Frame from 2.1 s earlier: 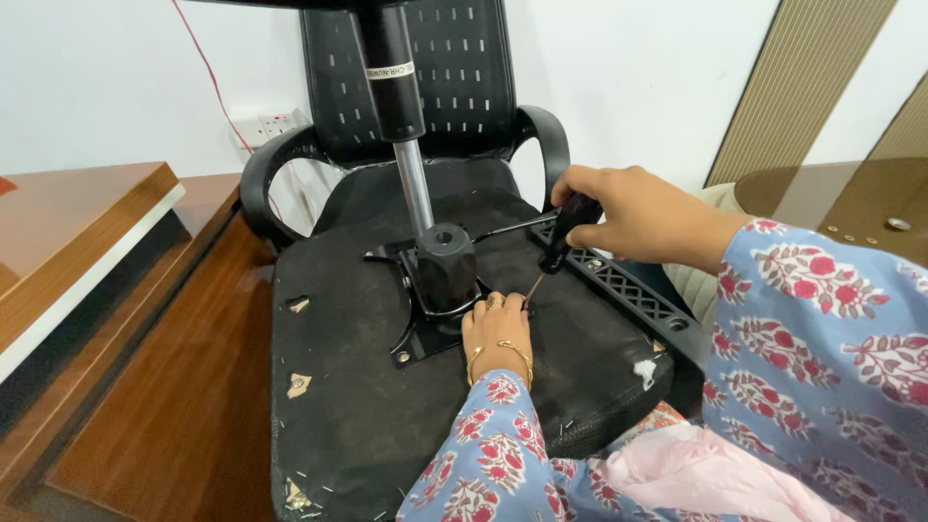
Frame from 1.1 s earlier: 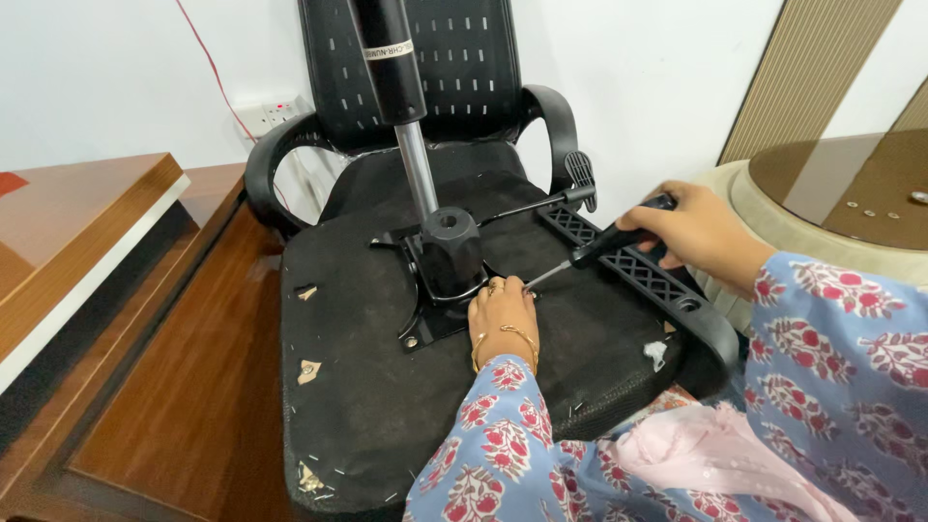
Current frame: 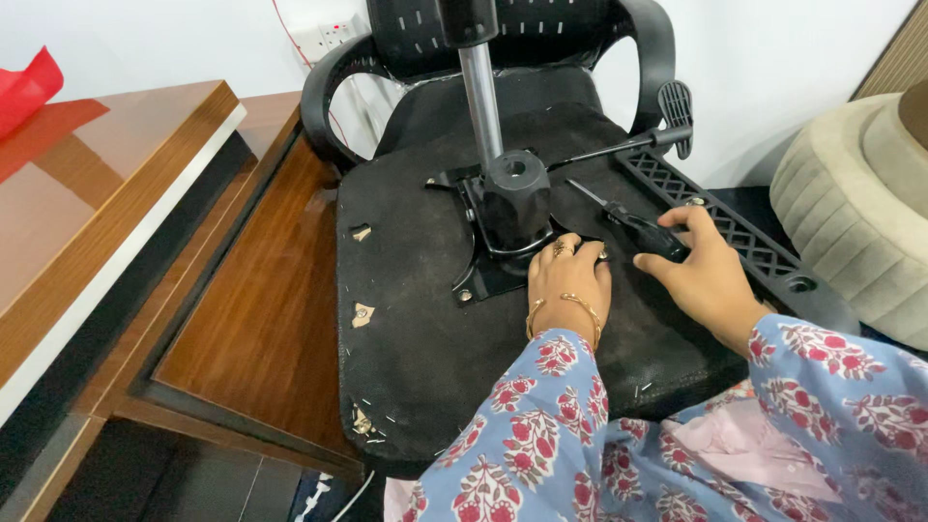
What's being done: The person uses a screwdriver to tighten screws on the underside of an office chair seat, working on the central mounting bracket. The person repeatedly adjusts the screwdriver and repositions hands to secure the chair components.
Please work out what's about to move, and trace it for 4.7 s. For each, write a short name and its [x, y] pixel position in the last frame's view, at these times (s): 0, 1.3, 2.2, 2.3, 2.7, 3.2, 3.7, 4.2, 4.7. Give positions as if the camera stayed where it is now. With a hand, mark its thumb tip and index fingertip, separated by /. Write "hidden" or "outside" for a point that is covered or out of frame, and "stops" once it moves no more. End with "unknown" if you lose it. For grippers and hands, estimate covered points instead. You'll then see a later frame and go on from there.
black-handled screwdriver: [632, 226] [700, 171] [791, 118] [787, 117] [765, 108] [753, 103] [748, 88] [734, 98] [725, 105]
left hand: [603, 262]/[598, 245] [614, 256]/[597, 238] [715, 223]/[682, 204] [719, 227]/[684, 204] [726, 227]/[689, 198] [768, 121]/[740, 111] [748, 115]/[725, 104] [747, 128]/[722, 106] [757, 110]/[720, 108]
right hand: [642, 263]/[668, 227] [744, 143]/[752, 150] [828, 43]/[874, 55] [816, 46]/[865, 53] [772, 38]/[830, 37] [755, 47]/[803, 49] [747, 43]/outside [721, 66]/outside [717, 59]/[766, 27]

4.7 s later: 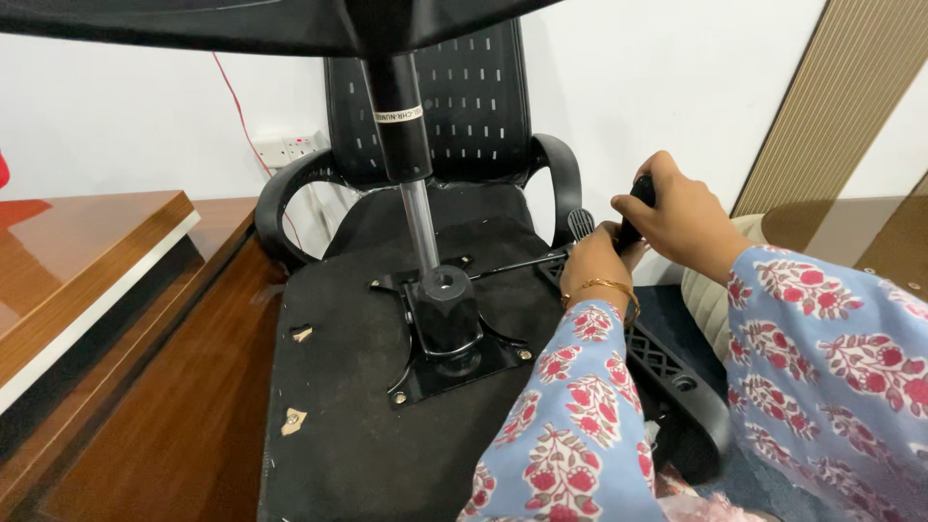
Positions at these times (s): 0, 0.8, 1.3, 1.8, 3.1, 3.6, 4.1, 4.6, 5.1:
black-handled screwdriver: [626, 235] [646, 247] [654, 258] [666, 254] [636, 250] [647, 250] [648, 251] [654, 249] [678, 249]
left hand: [650, 241]/[624, 236] [658, 261]/[635, 249] [670, 344]/[611, 290] [666, 357]/[622, 301] [663, 376]/[632, 327] [667, 377]/[613, 313] [666, 378]/[612, 314] [665, 372]/[611, 307] [671, 368]/[617, 305]
right hand: [615, 202]/[649, 181] [654, 238]/[678, 198] [662, 237]/[705, 220] [669, 228]/[689, 205] [656, 233]/[639, 208] [646, 205]/[682, 193] [649, 210]/[683, 207] [669, 213]/[679, 195] [689, 208]/[712, 193]

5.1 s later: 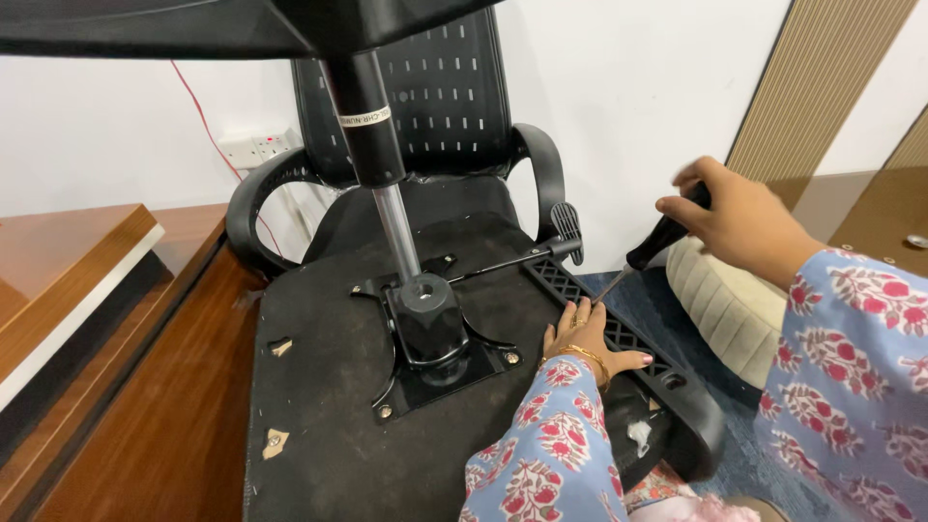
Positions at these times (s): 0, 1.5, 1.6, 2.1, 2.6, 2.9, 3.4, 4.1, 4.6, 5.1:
black-handled screwdriver: [651, 246] [642, 264] [639, 264] [645, 260] [642, 258] [649, 258] [647, 253] [671, 268] [680, 279] [679, 298]
left hand: [650, 363]/[596, 302] [643, 357]/[591, 304] [645, 357]/[591, 303] [646, 356]/[593, 303] [646, 357]/[592, 303] [645, 357]/[595, 305] [646, 355]/[593, 303] [642, 352]/[593, 308] [631, 336]/[610, 295] [623, 315]/[615, 317]
right hand: [659, 206]/[682, 189] [652, 266]/[666, 222] [652, 262]/[675, 237] [671, 261]/[654, 222] [663, 237]/[665, 203] [667, 235]/[709, 233] [656, 221]/[692, 223] [687, 238]/[710, 227] [695, 269]/[710, 251] [706, 307]/[705, 263]

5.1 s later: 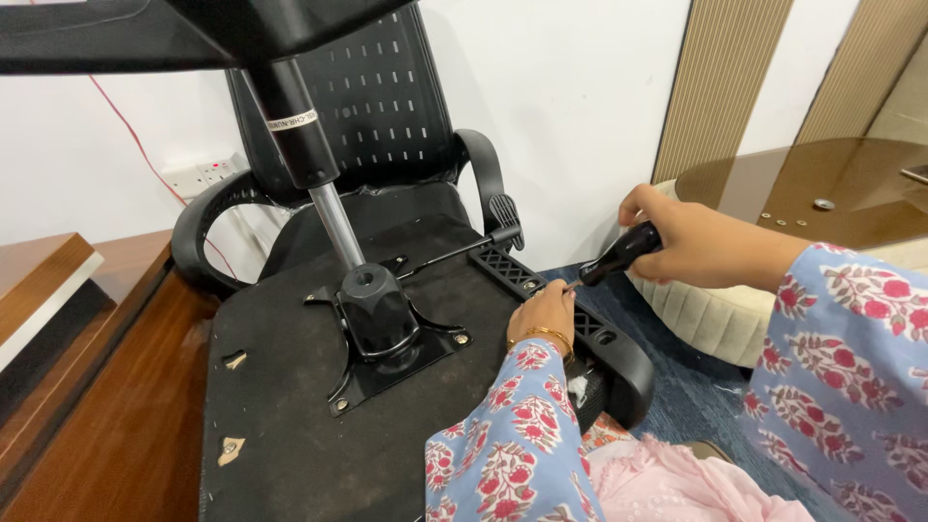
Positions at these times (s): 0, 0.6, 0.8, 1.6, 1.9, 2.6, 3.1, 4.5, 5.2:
left hand: [570, 292]/[565, 295] [571, 287]/[564, 289] [573, 290]/[563, 286] [572, 316]/[545, 285] [575, 318]/[540, 282] [578, 322]/[544, 284] [581, 324]/[540, 286] [580, 323]/[547, 300] [580, 322]/[549, 301]
right hand: [627, 268]/[626, 231] [609, 268]/[613, 227] [619, 255]/[648, 231] [612, 292]/[628, 249] [612, 291]/[629, 254] [625, 297]/[631, 247] [617, 263]/[638, 226] [615, 251]/[650, 244] [615, 250]/[633, 224]

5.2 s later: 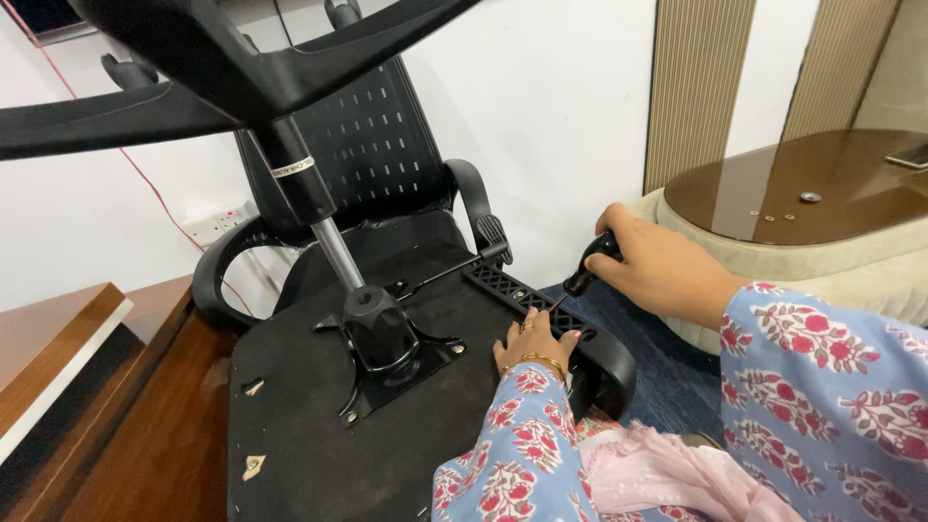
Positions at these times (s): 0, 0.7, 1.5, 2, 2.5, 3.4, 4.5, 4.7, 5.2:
black-handled screwdriver: [583, 277] [583, 284] [532, 295] [472, 333] [440, 351] [401, 367] [486, 370] [485, 371] [483, 347]
left hand: [574, 332]/[544, 314] [571, 332]/[541, 312] [477, 334]/[471, 340] [418, 377]/[403, 363] [359, 407]/[356, 383] [374, 418]/[373, 386] [385, 412]/[378, 398] [371, 408]/[382, 393] [399, 394]/[397, 371]
right hand: [590, 260]/[605, 234] [588, 285]/[613, 257] [556, 255]/[576, 276] [497, 296]/[512, 314] [462, 311]/[472, 325] [406, 342]/[421, 340] [522, 327]/[536, 345] [519, 323]/[540, 348] [520, 300]/[535, 322]

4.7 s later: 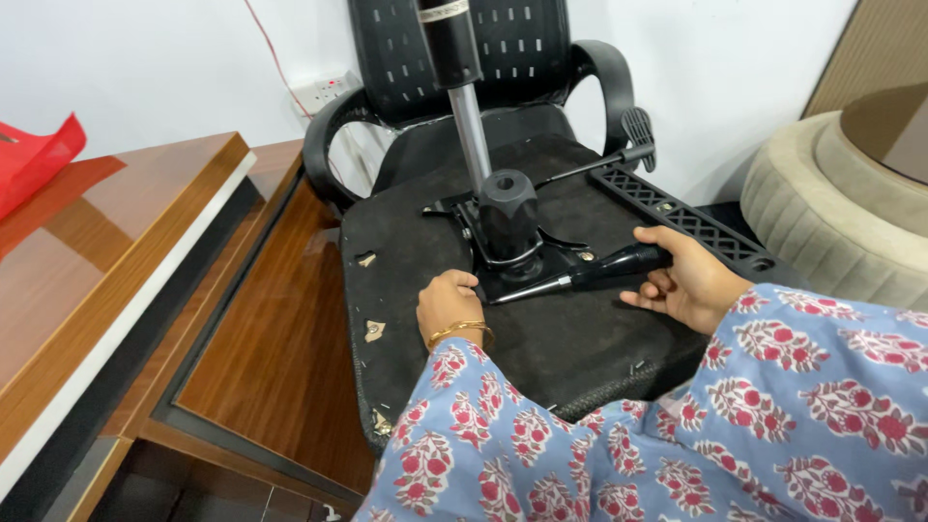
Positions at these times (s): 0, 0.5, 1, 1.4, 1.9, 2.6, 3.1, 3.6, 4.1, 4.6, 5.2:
black-handled screwdriver: [587, 276] [598, 248] [517, 247] [449, 297] [440, 312] [445, 310] [429, 324] [413, 341] [404, 341] [389, 340] [378, 317]
left hand: [462, 293]/[473, 280] [493, 283]/[494, 259] [435, 305]/[421, 281] [406, 354]/[392, 322] [403, 363]/[389, 341] [379, 391]/[367, 368] [379, 394]/[371, 374] [375, 401]/[372, 373] [374, 404]/[380, 376] [380, 379]/[375, 354] [391, 387]/[385, 362]
right hand: [638, 230]/[656, 261] [655, 201]/[666, 229] [540, 201]/[548, 212] [454, 245]/[467, 252] [449, 255]/[462, 264] [455, 250]/[470, 266] [435, 271]/[455, 273] [410, 289]/[436, 292] [401, 285]/[428, 288] [373, 299]/[423, 274] [355, 302]/[346, 228]

